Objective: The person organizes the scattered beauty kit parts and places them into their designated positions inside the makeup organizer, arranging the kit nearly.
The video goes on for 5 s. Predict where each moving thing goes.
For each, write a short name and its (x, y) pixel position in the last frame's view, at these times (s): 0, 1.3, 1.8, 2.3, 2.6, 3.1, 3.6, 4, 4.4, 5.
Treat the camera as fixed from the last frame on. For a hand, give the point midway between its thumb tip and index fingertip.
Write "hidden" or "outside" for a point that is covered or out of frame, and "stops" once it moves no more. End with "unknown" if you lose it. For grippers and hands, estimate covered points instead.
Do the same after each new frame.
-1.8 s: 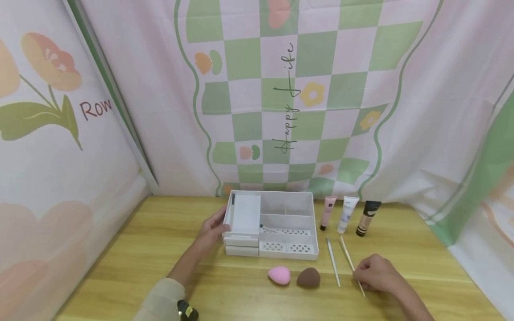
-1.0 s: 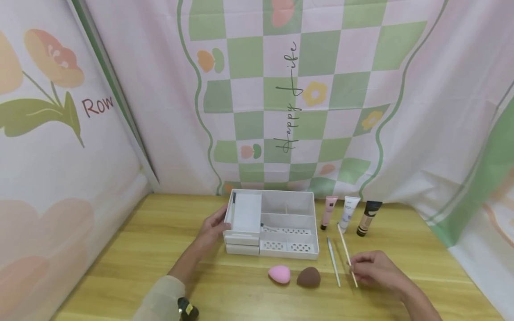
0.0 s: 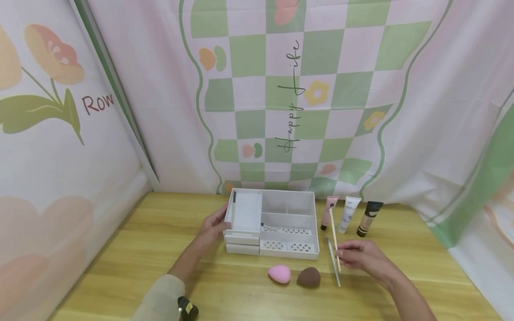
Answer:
thin cream makeup brush: (335, 239) (306, 221) (293, 216) (279, 213) (269, 208) (257, 206) (251, 207) (249, 209) stops
right hand: (345, 252) (317, 233) (303, 226) (290, 220) (280, 217) (268, 214) (262, 214) stops

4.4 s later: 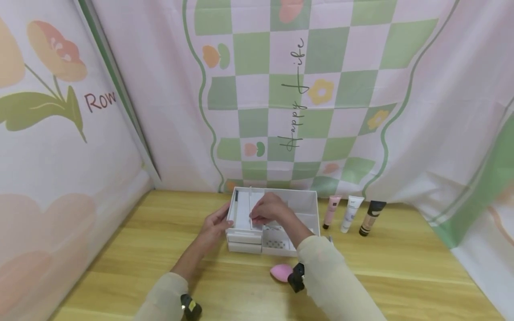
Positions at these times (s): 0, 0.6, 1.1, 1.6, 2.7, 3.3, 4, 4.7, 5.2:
right hand: (262, 216) (262, 216) (263, 217) (263, 215) (284, 217) (306, 223) (335, 236) (349, 262) (349, 267)

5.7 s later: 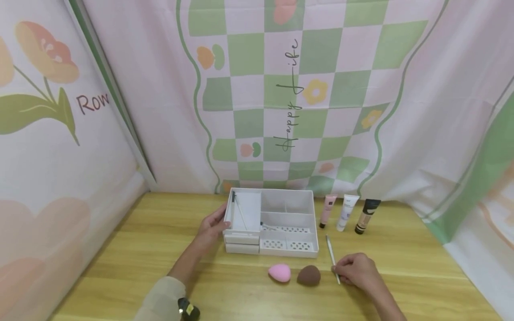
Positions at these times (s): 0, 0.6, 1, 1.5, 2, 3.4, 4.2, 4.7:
white makeup brush with gray tip: (333, 260) (333, 261) (333, 261) (335, 259) (334, 254) (321, 234) (309, 225) (297, 221)
right hand: (345, 270) (345, 271) (344, 272) (346, 270) (344, 264) (327, 244) (316, 233) (306, 228)

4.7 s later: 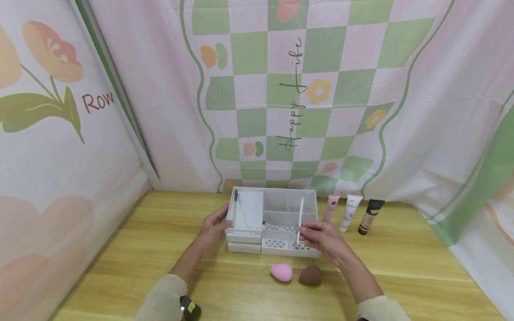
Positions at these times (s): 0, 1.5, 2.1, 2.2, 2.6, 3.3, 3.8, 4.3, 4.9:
white makeup brush with gray tip: (300, 221) (265, 204) (258, 206) (257, 206) (255, 208) (250, 210) (250, 210) (249, 211) (245, 211)
right hand: (308, 227) (275, 212) (270, 212) (269, 211) (266, 212) (262, 215) (262, 215) (262, 214) (265, 212)

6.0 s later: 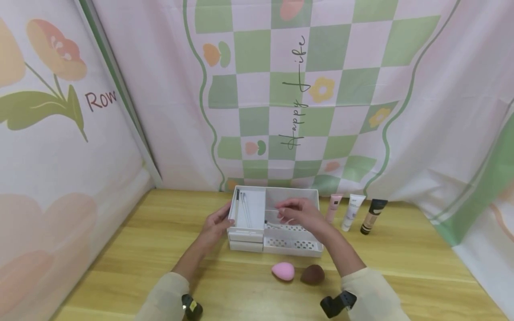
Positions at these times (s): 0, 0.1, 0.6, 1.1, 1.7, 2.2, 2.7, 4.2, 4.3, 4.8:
pink makeup sponge: (284, 271) (284, 271) (284, 271) (284, 271) (284, 271) (283, 270) (284, 269) (287, 250) (286, 247) (283, 237)
right hand: (290, 209) (292, 211) (302, 223) (298, 243) (297, 259) (295, 271) (296, 272) (299, 252) (299, 249) (297, 238)

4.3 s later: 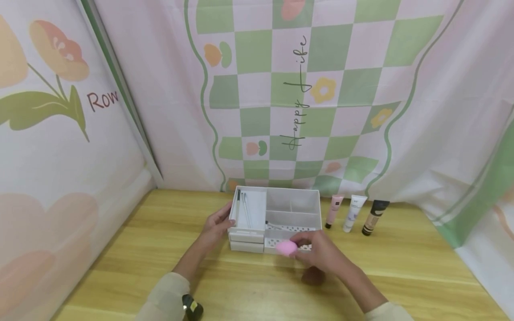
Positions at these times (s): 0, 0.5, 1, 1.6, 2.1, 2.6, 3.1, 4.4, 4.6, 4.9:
pink makeup sponge: (287, 248) (284, 238) (282, 236) (278, 240) stops
right hand: (300, 249) (297, 239) (296, 238) (291, 241) (290, 241) (291, 242) (295, 242) (321, 253) (324, 258) (326, 264)

